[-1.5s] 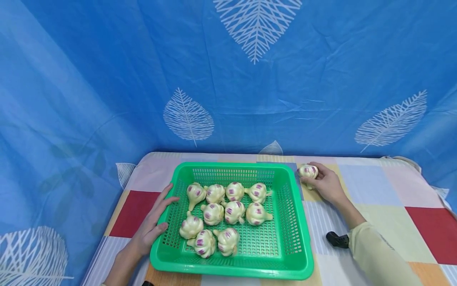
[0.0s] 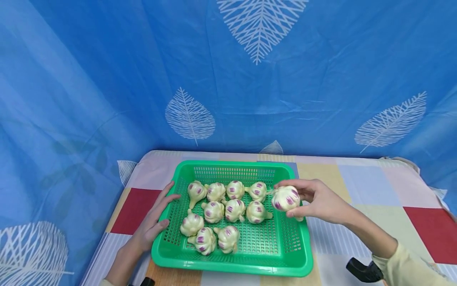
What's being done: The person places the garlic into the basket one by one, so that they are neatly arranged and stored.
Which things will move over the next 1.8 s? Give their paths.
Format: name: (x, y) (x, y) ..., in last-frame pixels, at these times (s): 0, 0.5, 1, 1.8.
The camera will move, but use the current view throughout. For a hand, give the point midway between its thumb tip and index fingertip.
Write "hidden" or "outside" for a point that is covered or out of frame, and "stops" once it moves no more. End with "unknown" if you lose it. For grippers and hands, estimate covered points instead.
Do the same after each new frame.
white garlic bulb with purple streaks: (286, 199) (259, 232) (247, 243) (250, 243)
right hand: (284, 200) (255, 235) (245, 246) (249, 246)

